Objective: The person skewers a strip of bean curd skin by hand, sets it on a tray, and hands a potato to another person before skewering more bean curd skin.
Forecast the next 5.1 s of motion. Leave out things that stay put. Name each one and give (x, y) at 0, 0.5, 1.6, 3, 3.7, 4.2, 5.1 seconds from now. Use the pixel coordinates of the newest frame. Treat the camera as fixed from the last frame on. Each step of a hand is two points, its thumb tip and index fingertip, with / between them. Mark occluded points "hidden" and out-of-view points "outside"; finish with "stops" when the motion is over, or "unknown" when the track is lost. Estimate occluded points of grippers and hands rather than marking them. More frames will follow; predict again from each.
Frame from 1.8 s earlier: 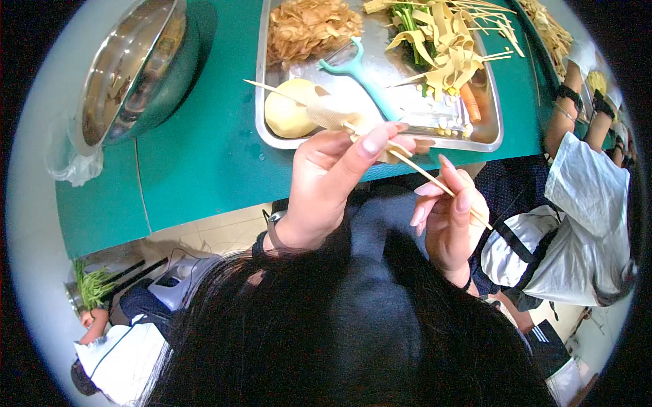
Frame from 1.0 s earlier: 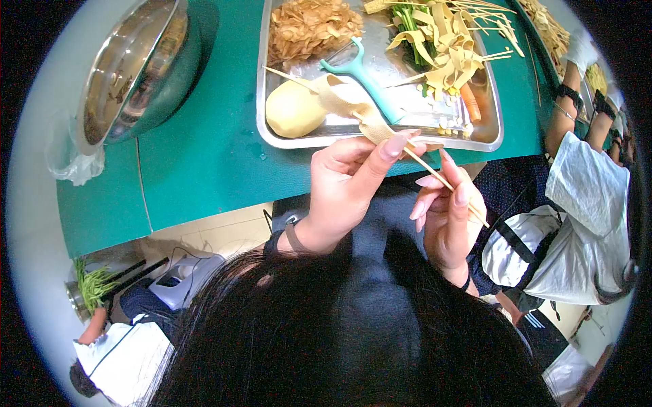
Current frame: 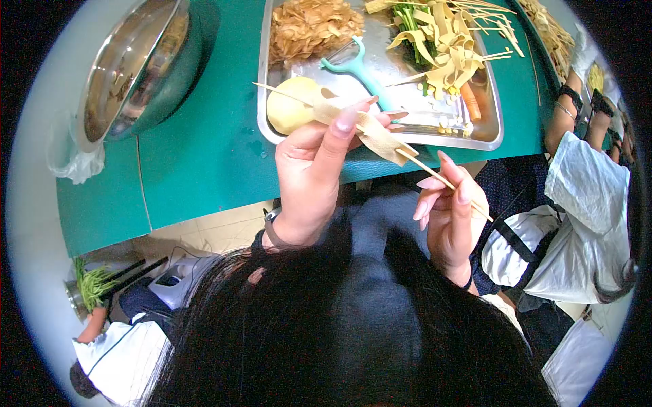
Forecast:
bean curd skin strip: (367, 127) (357, 125) (352, 128) (376, 129) (376, 128) (381, 127) (396, 139)
bamboo skewer: (380, 137) (373, 137) (373, 139) (398, 141) (400, 139) (407, 140) (426, 161)
left hand: (344, 116)/(367, 106) (320, 109)/(355, 100) (313, 105)/(337, 92) (278, 97)/(329, 88) (284, 96)/(313, 93) (301, 102)/(299, 98) (348, 125)/(339, 114)
right hand: (470, 190)/(435, 154) (467, 193)/(427, 166) (464, 192)/(426, 164) (492, 168)/(458, 166) (497, 168)/(463, 166) (501, 177)/(468, 171) (503, 193)/(470, 187)

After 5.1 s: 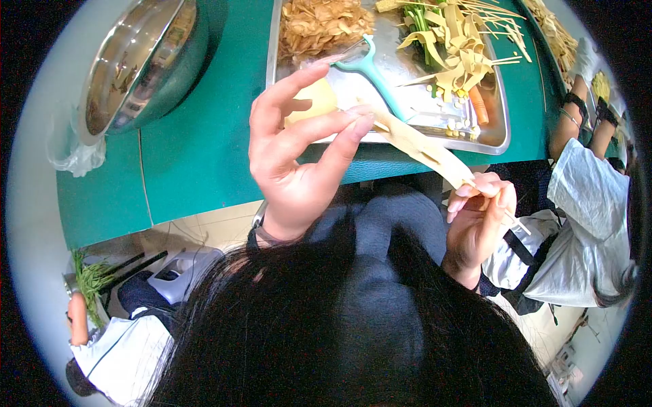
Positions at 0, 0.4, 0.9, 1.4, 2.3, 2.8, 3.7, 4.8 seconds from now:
bean curd skin strip: (410, 140) (394, 126) (380, 115) (363, 107) (350, 98) (354, 100) (375, 58) (433, 59)
bamboo skewer: (436, 163) (420, 146) (414, 143) (393, 129) (398, 131) (401, 131) (391, 111) (427, 125)
left hand: (363, 125)/(356, 113) (376, 137)/(301, 57) (353, 103)/(373, 99) (338, 91)/(363, 92) (394, 120)/(401, 106) (407, 125)/(414, 128) (400, 102)/(407, 102) (419, 158)/(413, 150)
right hand: (510, 197)/(478, 190) (496, 179)/(464, 166) (487, 181)/(449, 163) (485, 175)/(449, 157) (479, 173)/(443, 151) (477, 172)/(447, 145) (408, 191)/(398, 181) (409, 206)/(399, 200)

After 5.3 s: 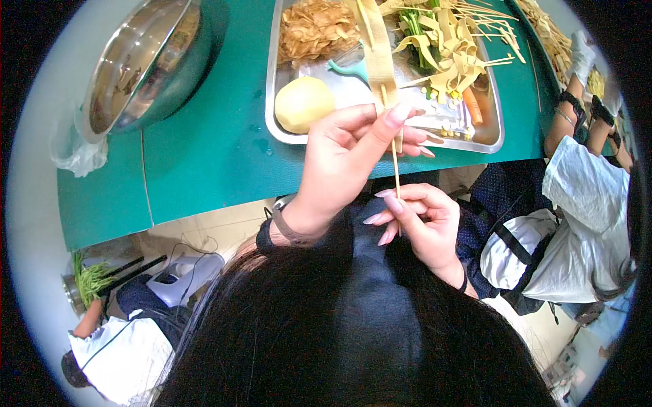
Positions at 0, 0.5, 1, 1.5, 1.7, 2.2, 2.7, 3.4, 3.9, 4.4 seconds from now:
bean curd skin strip: (380, 67) (384, 67) (368, 82) (361, 83) (352, 87) (358, 92) (357, 94) (360, 93) (370, 90) (374, 87)
bamboo skewer: (390, 120) (391, 120) (377, 121) (373, 122) (366, 125) (372, 129) (369, 130) (372, 123) (379, 118) (385, 116)
left hand: (395, 108)/(411, 108) (384, 102)/(400, 94) (362, 69)/(371, 59) (343, 51)/(357, 44) (324, 38)/(339, 32) (324, 49)/(337, 40) (307, 38)/(332, 30) (324, 41)/(354, 45) (362, 75)/(380, 81) (374, 86)/(388, 89)
right hand: (390, 201)/(383, 194) (392, 197)/(385, 194) (388, 205)/(380, 201) (388, 204)/(378, 199) (384, 207)/(375, 202) (387, 210)/(377, 207) (388, 209)/(378, 206) (389, 206)/(381, 202) (394, 200)/(386, 196) (396, 194)/(388, 191)

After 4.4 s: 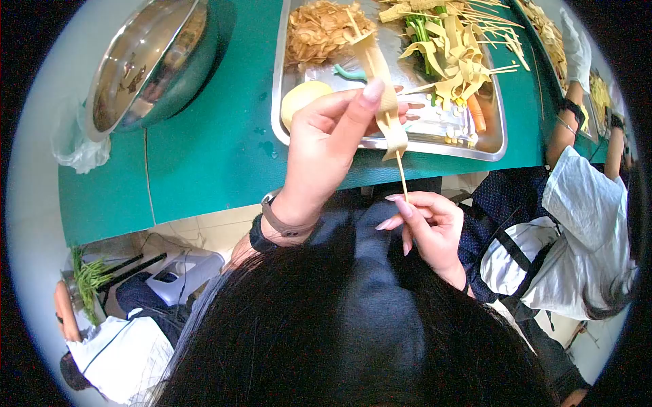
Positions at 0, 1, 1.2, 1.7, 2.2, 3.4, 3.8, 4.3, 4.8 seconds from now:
bean curd skin strip: (383, 98) (402, 92) (405, 89) (414, 90) (403, 94) (365, 109) (372, 103) (380, 102) (398, 94)
bamboo skewer: (391, 124) (406, 119) (409, 119) (415, 118) (405, 119) (372, 135) (382, 132) (387, 133) (402, 129)
left hand: (383, 97)/(396, 100) (403, 128)/(404, 119) (408, 139)/(408, 124) (413, 143)/(412, 125) (405, 133)/(410, 108) (327, 51)/(353, 53) (372, 92)/(384, 88) (382, 101)/(393, 88) (396, 119)/(402, 108)
right hand: (400, 203)/(391, 199) (411, 199)/(399, 192) (414, 197)/(403, 190) (415, 195)/(403, 188) (408, 201)/(399, 195) (390, 213)/(384, 208) (393, 210)/(386, 205) (395, 210)/(388, 205) (401, 208)/(393, 203)

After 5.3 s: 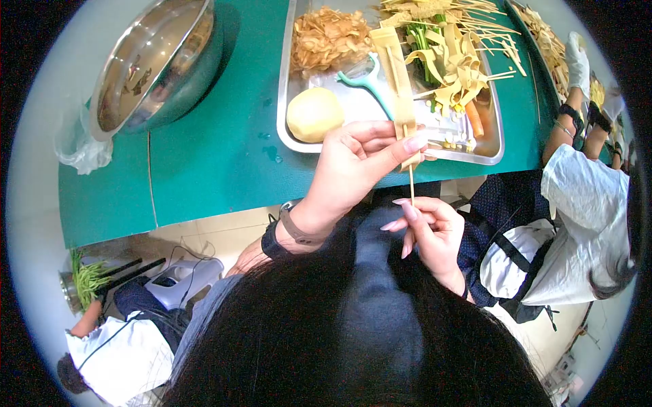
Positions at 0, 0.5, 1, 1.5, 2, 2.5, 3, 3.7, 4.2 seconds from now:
bean curd skin strip: (402, 94) (403, 93) (428, 90) (532, 73) (457, 7) (442, 12) stops
bamboo skewer: (406, 131) (407, 128) (426, 126) (527, 102) (474, 27) (455, 24) stops
peeled potato: (315, 115) (315, 115) (315, 115) (315, 115) (312, 104) (321, 99) (328, 98) (329, 103) (352, 49)
left hand: (412, 144)/(417, 128) (412, 154)/(416, 139) (423, 161)/(427, 147) (327, 125)/(295, 68) (336, 130)/(308, 69) (339, 126)/(303, 88) (333, 119)/(309, 87) (339, 127)/(317, 83) (277, 30)/(338, 32)
right hand: (407, 209)/(399, 203) (409, 205)/(400, 199) (411, 202)/(402, 196) (507, 168)/(499, 159) (516, 77)/(517, 80) (505, 53)/(508, 48) (524, 90)/(529, 81) (361, 126)/(360, 69) (421, 117)/(450, 52)

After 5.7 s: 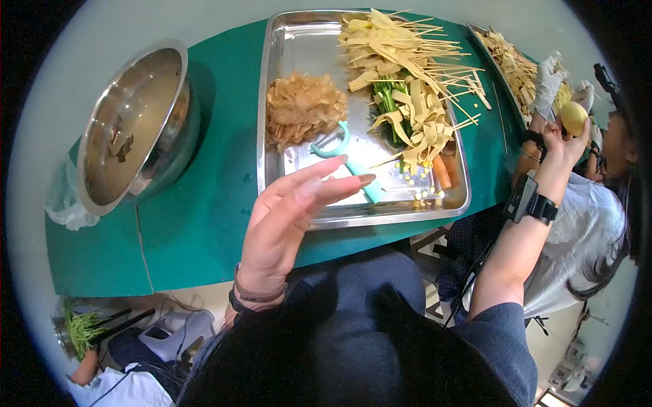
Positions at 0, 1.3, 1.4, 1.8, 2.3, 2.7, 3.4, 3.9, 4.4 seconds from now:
bean curd skin strip: (409, 66) (409, 66) (409, 66) (409, 66) (409, 66) (409, 66) (409, 66) (421, 69) (403, 33)
bamboo skewer: (421, 77) (421, 77) (421, 77) (421, 77) (421, 77) (421, 77) (421, 77) (434, 78) (430, 36)
left hand: (305, 182)/(335, 154) (298, 222)/(326, 186) (290, 231)/(330, 194) (272, 242)/(333, 213) (283, 238)/(338, 209) (322, 264)/(337, 224) (298, 296)/(309, 258) (280, 292)/(307, 255) (276, 264)/(310, 241)
right hand: (586, 120)/(574, 115) (576, 118)/(566, 118) (576, 117)/(565, 117) (575, 117)/(566, 116) (578, 106)/(569, 108) (489, 162)/(494, 134) (477, 120)/(482, 111) (475, 107)/(475, 106) (492, 50)/(488, 45)

